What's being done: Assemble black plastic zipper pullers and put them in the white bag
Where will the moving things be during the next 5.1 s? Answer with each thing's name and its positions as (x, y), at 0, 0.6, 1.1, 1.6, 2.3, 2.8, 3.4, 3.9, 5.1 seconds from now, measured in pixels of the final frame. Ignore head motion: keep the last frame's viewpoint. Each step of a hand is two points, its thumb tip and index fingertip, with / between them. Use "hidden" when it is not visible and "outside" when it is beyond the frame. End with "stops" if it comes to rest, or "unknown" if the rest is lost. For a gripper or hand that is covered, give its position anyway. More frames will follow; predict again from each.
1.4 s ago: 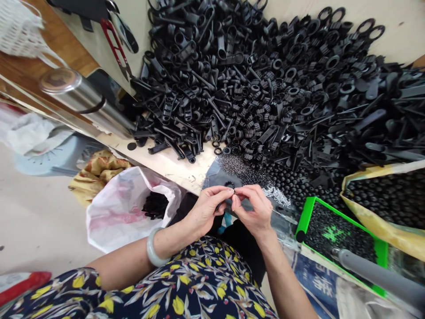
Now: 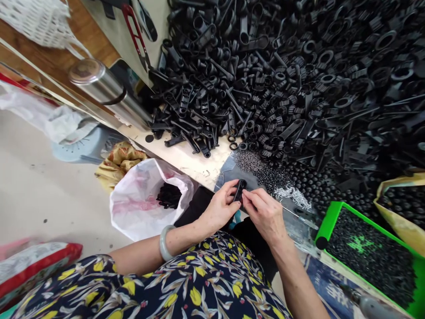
black plastic puller with ring end: (239, 191) (240, 190) (239, 190) (236, 193) (244, 191) (243, 189) (251, 188) (251, 191) (242, 184)
flat black plastic cover piece: hidden hidden hidden hidden hidden (326, 160) (262, 195) (257, 206) (248, 192)
left hand: (242, 205)/(241, 182) (242, 203)/(241, 181) (243, 206)/(241, 183) (246, 206)/(239, 183) (255, 204)/(254, 186) (256, 199)/(251, 183) (260, 195)/(261, 184) (260, 192)/(261, 188) (254, 191)/(255, 179)
right hand: (246, 197)/(242, 194) (246, 190)/(245, 195) (242, 192)/(244, 197) (239, 197)/(243, 201) (308, 161)/(307, 160) (323, 160)/(319, 157) (260, 204)/(265, 187) (251, 209)/(258, 193) (247, 202)/(245, 197)

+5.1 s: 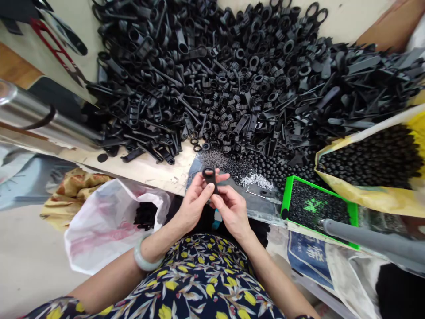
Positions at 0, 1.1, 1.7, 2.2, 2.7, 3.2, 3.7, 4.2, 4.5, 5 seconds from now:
black plastic puller with ring end: (211, 182) (230, 190) (228, 189) (226, 194) (225, 191) stops
left hand: (214, 184)/(216, 174) (233, 185)/(244, 183) (261, 165)/(262, 168) (234, 194)/(238, 190) stops
right hand: (214, 196)/(213, 192) (273, 169)/(274, 163) (253, 191)/(254, 192) (249, 189)/(249, 191) (246, 180)/(246, 180) (251, 184)/(248, 183) (250, 192)/(246, 191) (246, 192)/(246, 194) stops

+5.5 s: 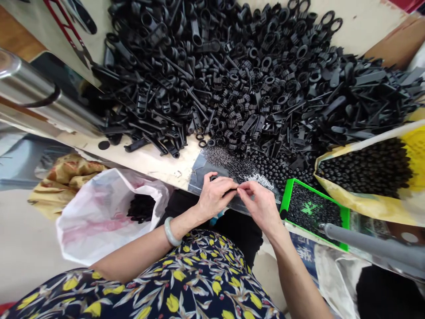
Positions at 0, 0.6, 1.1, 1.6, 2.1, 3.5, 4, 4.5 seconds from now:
grey electric screwdriver: (382, 248) (382, 248) (397, 286) (329, 220) (301, 200) (297, 242) (339, 251) (350, 253)
left hand: (236, 191)/(238, 189) (237, 190)/(238, 189) (236, 190)/(238, 190) (237, 190)/(237, 190) (236, 191)/(238, 191) (237, 191)/(236, 190) (137, 207)/(139, 199) (213, 168)/(210, 168)
right hand: (241, 190)/(239, 192) (237, 187)/(241, 185) (323, 261)/(348, 252) (281, 192)/(286, 180) (269, 181)/(278, 179) (249, 192)/(261, 190) unknown

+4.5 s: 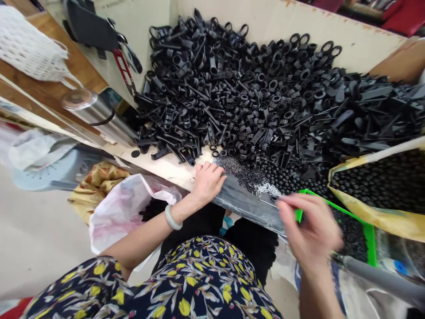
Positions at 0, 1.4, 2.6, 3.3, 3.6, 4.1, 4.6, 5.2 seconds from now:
black plastic puller with ring end: hidden hidden hidden hidden hidden hidden (226, 180) (229, 192)
left hand: (225, 176)/(223, 175) (231, 186)/(227, 192) (236, 185)/(233, 192) (235, 185)/(235, 194) (213, 145)/(219, 147) (215, 136)/(216, 135) (236, 176)/(232, 178) (239, 198)/(238, 193)

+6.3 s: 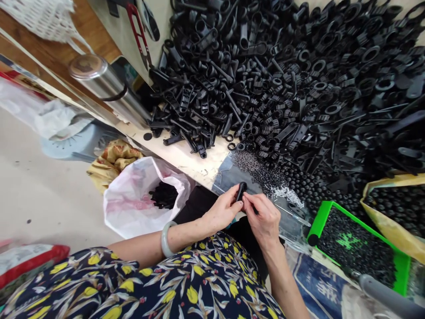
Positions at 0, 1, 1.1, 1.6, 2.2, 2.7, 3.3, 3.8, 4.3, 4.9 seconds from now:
black plastic puller with ring end: (240, 193) (238, 192) (237, 192) (236, 196) (238, 195) (238, 196) (247, 190) (254, 195) (251, 196) (251, 198)
flat black plastic cover piece: hidden hidden hidden hidden hidden hidden (320, 164) (272, 213) (251, 204) (251, 209)
left hand: (246, 204)/(249, 187) (241, 203)/(245, 185) (240, 203)/(245, 185) (239, 207)/(242, 185) (239, 203)/(242, 191) (240, 201)/(242, 189) (256, 190)/(250, 185) (258, 186)/(259, 187) (257, 193)/(254, 191) (259, 197)/(254, 193)
right hand: (246, 200)/(242, 195) (244, 193)/(243, 198) (244, 192)/(244, 198) (241, 197)/(242, 202) (239, 198)/(241, 201) (241, 196)/(241, 200) (321, 164)/(320, 165) (267, 207)/(261, 204) (255, 211)/(253, 204) (255, 215)/(255, 208)

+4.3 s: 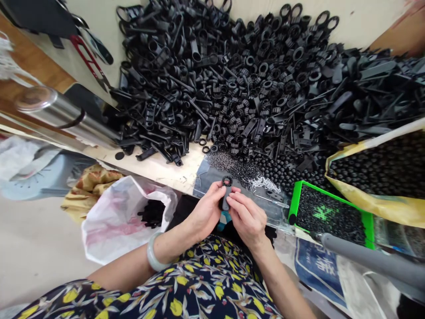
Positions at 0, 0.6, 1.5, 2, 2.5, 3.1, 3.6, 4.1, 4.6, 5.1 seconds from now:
flat black plastic cover piece: (226, 198) (226, 204) (227, 205) (228, 203) (228, 202) (221, 197) (221, 198) (225, 198) (224, 197) (218, 195)
right hand: (232, 205)/(226, 198) (234, 208)/(228, 202) (235, 209)/(228, 201) (236, 209)/(231, 202) (236, 209)/(231, 201) (227, 208)/(230, 203) (221, 203)/(220, 204) (225, 205)/(224, 205) (221, 205)/(222, 205) (236, 204)/(235, 199)

